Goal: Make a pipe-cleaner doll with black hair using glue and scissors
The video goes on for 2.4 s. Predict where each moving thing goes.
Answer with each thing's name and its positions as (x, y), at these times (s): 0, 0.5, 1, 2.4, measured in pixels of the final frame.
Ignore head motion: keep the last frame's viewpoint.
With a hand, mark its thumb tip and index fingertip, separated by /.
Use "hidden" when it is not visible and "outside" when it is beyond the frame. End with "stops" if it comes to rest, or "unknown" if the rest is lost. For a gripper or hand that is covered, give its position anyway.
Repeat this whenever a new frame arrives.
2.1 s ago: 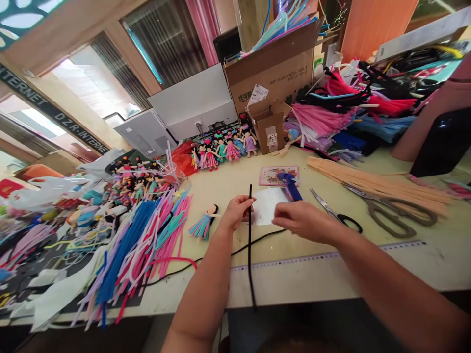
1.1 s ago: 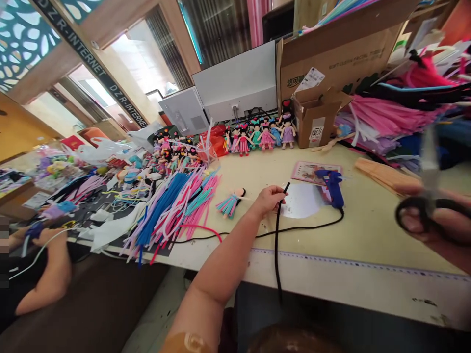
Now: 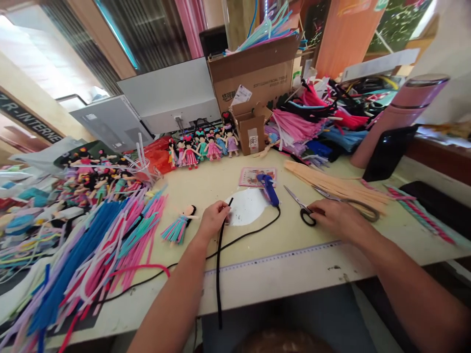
black pipe cleaner: (219, 261) (218, 263) (220, 261) (215, 241)
large grey-handled scissors: (346, 203) (338, 204) (342, 206) (295, 236)
black smartphone: (389, 153) (389, 153) (389, 153) (397, 146)
left hand: (229, 209)/(229, 212) (231, 211)/(231, 215) (231, 211)/(232, 212) (176, 225)/(173, 224)
right hand: (316, 211)/(312, 212) (352, 214)/(345, 203) (318, 219)/(311, 204) (358, 160)/(384, 152)

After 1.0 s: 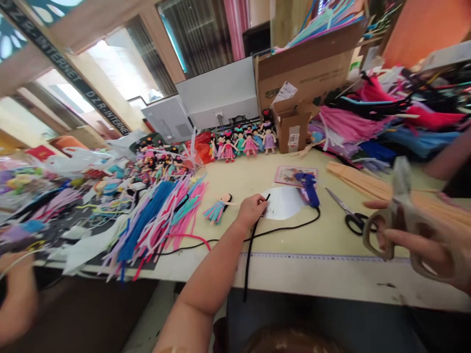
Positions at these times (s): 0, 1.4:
black pipe cleaner: (249, 247) (247, 228)
large grey-handled scissors: (403, 218) (332, 242)
black smartphone: (462, 178) outside
left hand: (266, 203)/(266, 204) (216, 206)/(212, 206)
right hand: (372, 223)/(363, 207) (436, 166)/outside

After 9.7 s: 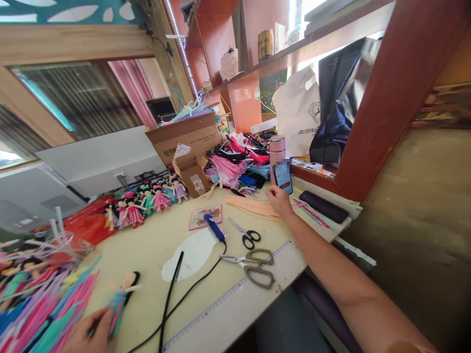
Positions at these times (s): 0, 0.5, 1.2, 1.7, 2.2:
right hand: (265, 191)/(268, 197) (252, 269)/(248, 260) (255, 262)/(248, 252) (256, 261)/(249, 252) (249, 250)/(247, 243)

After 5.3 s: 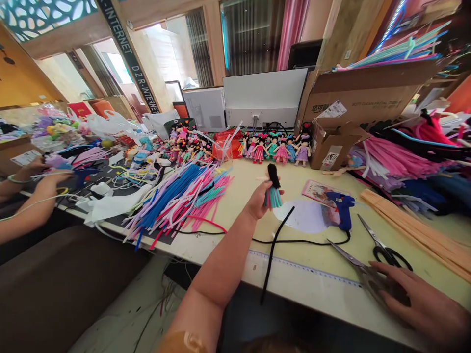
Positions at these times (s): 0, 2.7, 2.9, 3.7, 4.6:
pipe-cleaner doll with teal and pink skirt: (274, 188) (275, 190) (276, 190) (279, 193) (286, 196)
left hand: (270, 182)/(279, 179) (284, 189)/(277, 184) (286, 189)/(280, 186) (283, 187)/(283, 189) (291, 189)/(292, 193)

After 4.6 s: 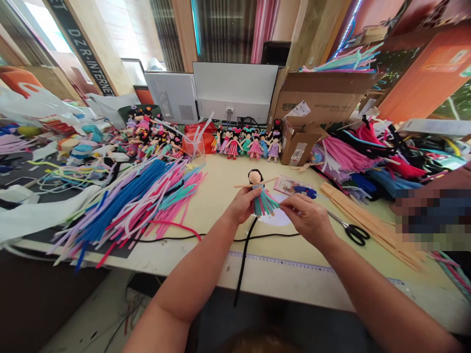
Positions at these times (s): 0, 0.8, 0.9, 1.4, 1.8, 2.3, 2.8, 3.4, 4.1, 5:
black pipe cleaner: (244, 255) (244, 255) (244, 255) (244, 255) (244, 255) (259, 255) (277, 238) (274, 242) stops
pipe-cleaner doll with teal and pink skirt: (259, 193) (250, 191) (253, 193) (244, 186) (243, 185) (244, 188) (250, 193) (258, 198) stops
left hand: (263, 186)/(264, 190) (252, 184)/(253, 186) (255, 185)/(256, 190) (250, 181)/(247, 187) (249, 183)/(246, 181) (251, 185)/(249, 177) (260, 188)/(256, 183) (267, 196)/(264, 187) (265, 196)/(263, 189) (267, 198)/(265, 191)
right hand: (283, 205)/(280, 210) (295, 135)/(297, 137) (306, 122)/(307, 122) (304, 122)/(309, 127) (312, 170)/(308, 169) (262, 215)/(263, 216) (271, 194)/(272, 181) (270, 204)/(265, 183) (269, 204)/(264, 185) (273, 198)/(266, 186)

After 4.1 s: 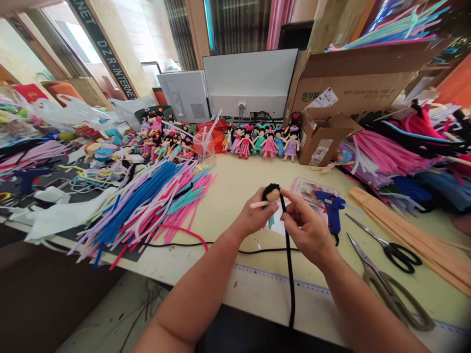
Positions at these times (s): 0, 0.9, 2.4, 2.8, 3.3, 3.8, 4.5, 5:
black pipe cleaner: (289, 259) (287, 260) (269, 268) (268, 267) (270, 267) stops
pipe-cleaner doll with teal and pink skirt: (272, 206) (274, 208) (278, 216) (278, 216) (281, 217) stops
left hand: (278, 205)/(277, 195) (281, 207)/(279, 199) (292, 219)/(295, 203) (294, 216)/(289, 211) (292, 220)/(294, 205) (295, 219)/(294, 206) stops
right hand: (283, 215)/(278, 192) (288, 209)/(280, 194) (292, 210)/(287, 196) (295, 209)/(294, 205) (293, 209)/(289, 200) (293, 209)/(297, 201) (297, 207)/(301, 204) (297, 207)/(293, 202)

